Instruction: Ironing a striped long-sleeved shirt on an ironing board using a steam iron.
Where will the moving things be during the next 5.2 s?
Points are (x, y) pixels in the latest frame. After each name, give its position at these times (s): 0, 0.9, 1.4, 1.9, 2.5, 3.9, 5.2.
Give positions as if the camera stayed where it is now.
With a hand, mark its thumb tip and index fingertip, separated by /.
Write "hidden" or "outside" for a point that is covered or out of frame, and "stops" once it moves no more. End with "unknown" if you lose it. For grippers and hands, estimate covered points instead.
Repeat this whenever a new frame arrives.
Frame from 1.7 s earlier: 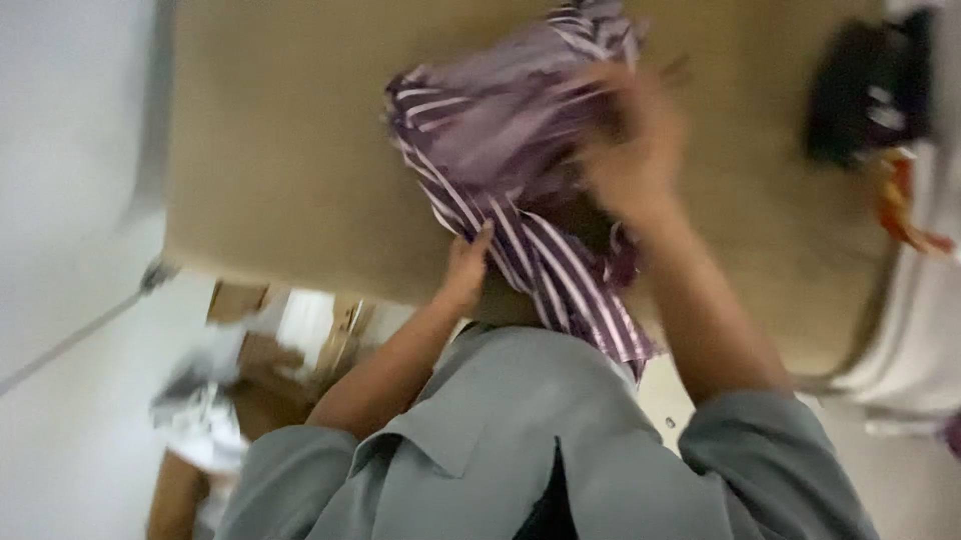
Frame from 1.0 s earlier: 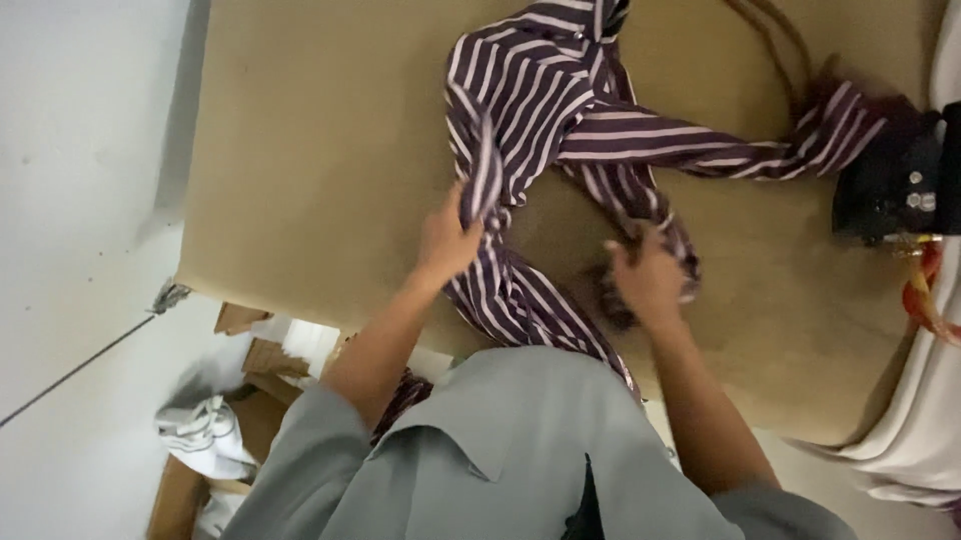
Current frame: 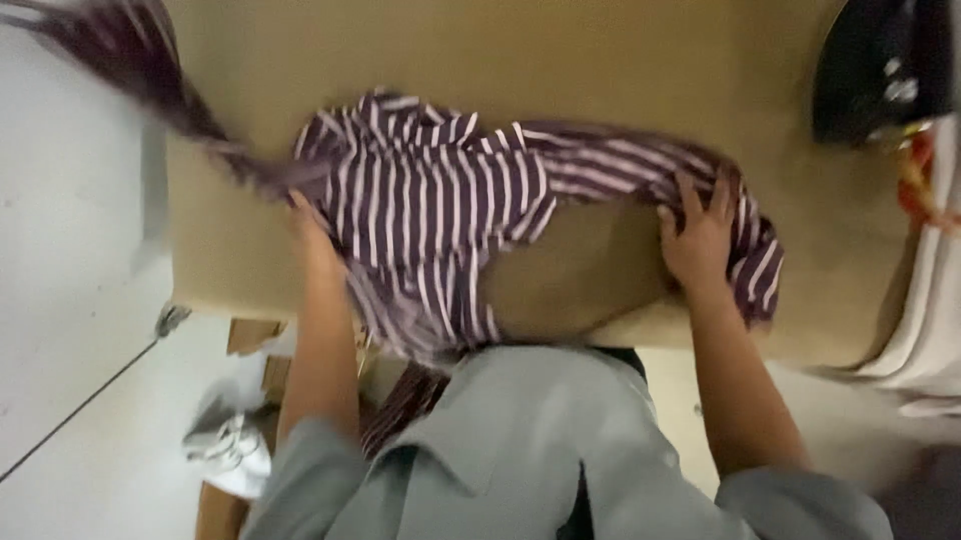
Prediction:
purple striped long-sleeved shirt: (428, 210) (471, 218) (438, 212) (450, 226) (406, 208) (391, 224) (394, 230)
left hand: (296, 180)/(300, 179) (483, 107)/(486, 93) (366, 73)/(375, 71) (430, 113)/(415, 95) (508, 215)/(472, 168) (497, 230)/(466, 190) (492, 228)/(466, 191)
right hand: (663, 197)/(680, 161) (811, 293)/(840, 244) (785, 220)/(802, 209) (819, 220)/(841, 221) (821, 225)/(822, 241) (816, 219)/(817, 231) (810, 209)/(820, 221)

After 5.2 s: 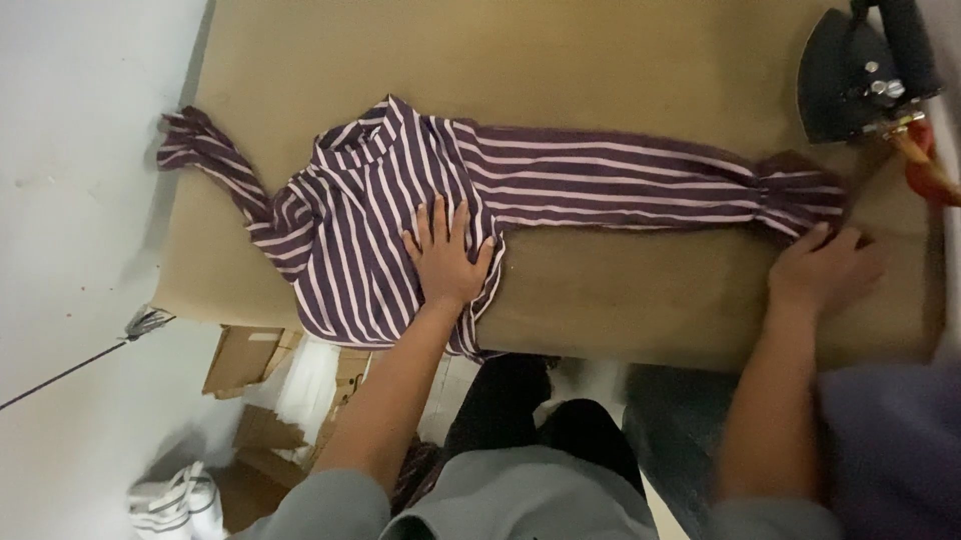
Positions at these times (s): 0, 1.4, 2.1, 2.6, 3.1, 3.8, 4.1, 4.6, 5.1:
purple striped long-sleeved shirt: (387, 240) (428, 221) (425, 245) (407, 234) (403, 229) (385, 183) (409, 191) (409, 191) (394, 196)
black steam iron: (863, 78) (863, 78) (804, 109) (539, 181) (696, 134) (424, 81) (533, 142) (772, 141) (727, 62)
left hand: (488, 238)/(463, 202) (418, 125)/(417, 92) (416, 124)/(413, 118) (406, 109)/(398, 110) (380, 111)/(378, 118) (291, 68)/(293, 82) (365, 163)/(374, 177) (483, 255)/(456, 239) (493, 263)/(468, 235)
right hand: (827, 226)/(840, 239) (862, 224)/(899, 234) (814, 157)/(861, 138) (505, 228)/(540, 215) (686, 140)/(718, 168) (372, 100)/(400, 94) (495, 186)/(520, 175) (730, 173)/(753, 166) (709, 78)/(724, 53)

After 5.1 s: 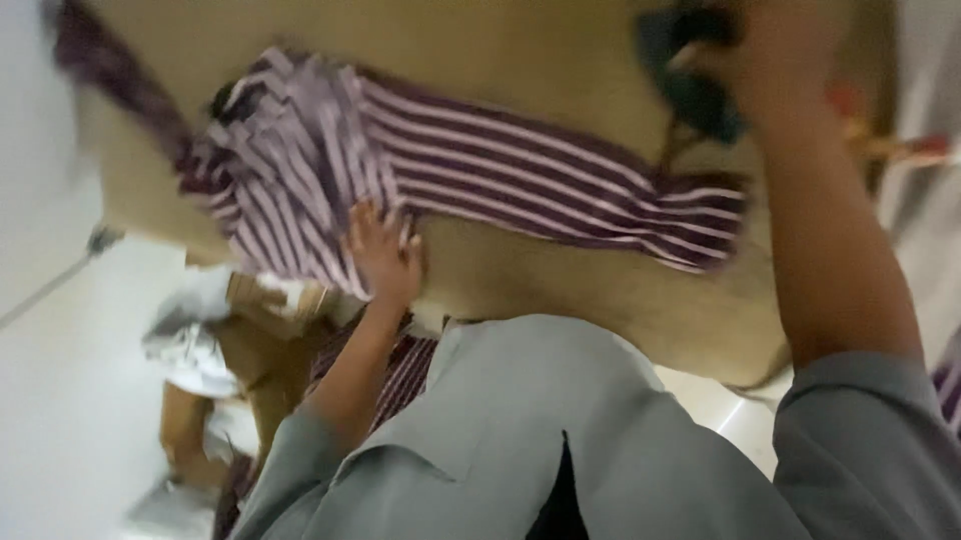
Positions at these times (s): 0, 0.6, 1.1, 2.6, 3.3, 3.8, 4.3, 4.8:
purple striped long-sleeved shirt: (308, 180) (416, 191) (755, 270) (641, 251) (666, 245) (728, 243) (701, 210) (706, 171)
left hand: (417, 241)/(395, 207) (395, 261)/(391, 230) (448, 233)/(450, 180) (255, 150)/(232, 136) (234, 118)/(178, 100) (303, 148)/(307, 147) (290, 156)/(294, 162) (293, 146)/(297, 160)
right hand: (676, 71)/(709, 31) (550, 97)/(558, 111) (888, 194)/outside (681, 134)/(742, 95) (684, 136)/(743, 97) (615, 166)/(687, 125) (681, 113)/(699, 78) unknown

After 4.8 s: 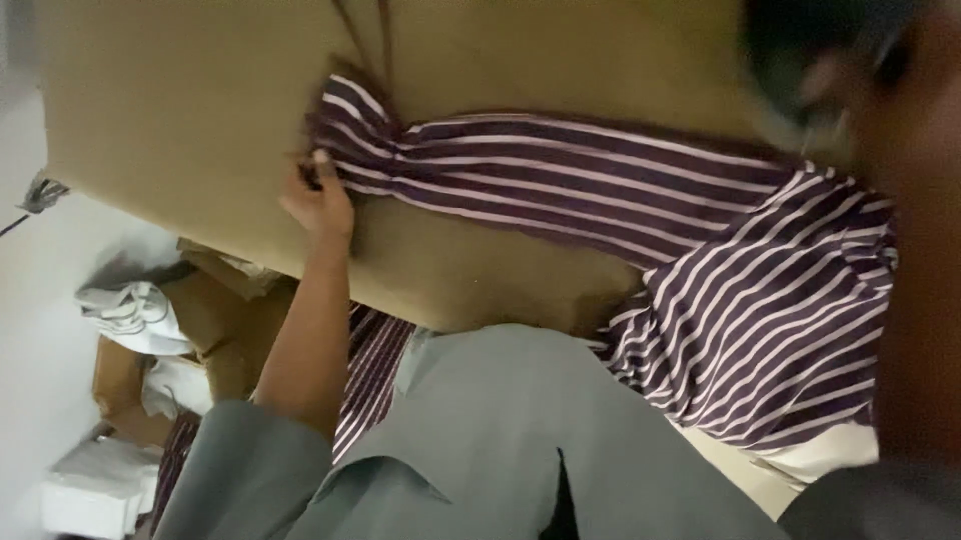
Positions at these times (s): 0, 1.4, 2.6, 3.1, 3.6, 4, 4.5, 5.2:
purple striped long-sleeved shirt: (766, 293) (641, 304) (554, 206) (746, 336) (746, 336) (676, 332) (568, 294) (571, 269)
black steam iron: hidden (675, 164) hidden (489, 191) (795, 54) hidden hidden hidden
left hand: (319, 151)/(315, 158) (331, 13)/(280, 2) (300, 180)/(280, 161) (399, 275)/(398, 265) (568, 226)/(569, 190) (407, 59)/(393, 50) (252, 116)/(238, 99) (440, 103)/(444, 100)

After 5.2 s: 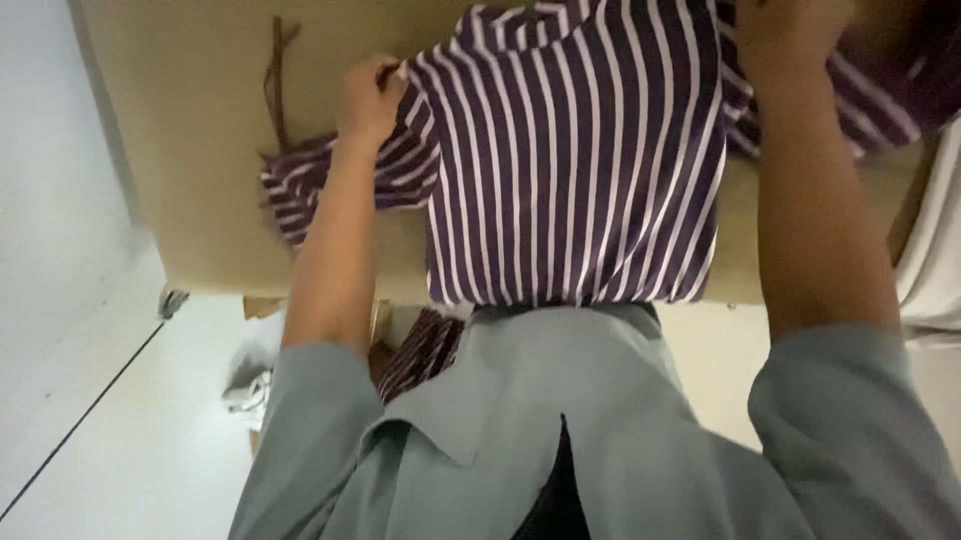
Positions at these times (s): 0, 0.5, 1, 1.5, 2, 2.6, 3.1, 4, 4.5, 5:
purple striped long-sleeved shirt: (571, 165) (546, 158) (544, 140) (535, 176) (546, 191) (559, 185) (559, 185) (559, 185) (530, 173) (506, 122)
black steam iron: hidden outside outside (612, 77) (598, 1) (417, 76) outside outside outside outside
left hand: (399, 81)/(403, 79) (389, 73)/(390, 70) outside outside (378, 110)/(374, 104) (272, 115)/(281, 125) (392, 135)/(403, 120) (385, 127)/(369, 109) (396, 180)/(380, 171) outside/(228, 1)
right hand: (726, 35)/(730, 31) outside outside (594, 55)/(639, 59) outside (373, 66)/(404, 42) outside unknown

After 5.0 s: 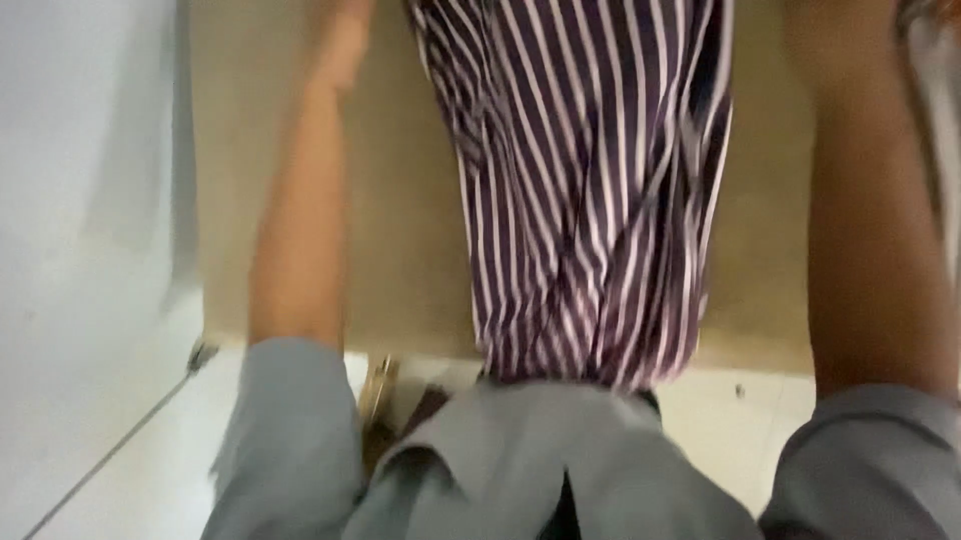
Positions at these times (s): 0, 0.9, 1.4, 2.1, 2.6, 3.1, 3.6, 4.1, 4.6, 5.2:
purple striped long-sleeved shirt: (586, 165) (643, 156) (645, 163) (615, 149) (617, 109) (613, 107) (587, 167) (580, 188) (569, 197) (567, 180)
left hand: (360, 35)/(351, 41) (550, 231)/(513, 213) (490, 224)/(478, 228) (460, 219)/(456, 205) (406, 61)/(401, 51) (442, 25)/(434, 37) (433, 295)/(425, 284) (409, 304)/(396, 303) (423, 301)/(425, 297) (419, 302)/(419, 302)
right hand: (787, 51)/(807, 29) (754, 194)/(753, 176) (787, 213)/(802, 188) (773, 227)/(784, 204) (749, 230)/(769, 211) (746, 226)/(769, 207) (743, 257)/(793, 218) (737, 306)/(763, 306) (670, 312)/(668, 290) (671, 280)/(685, 288)

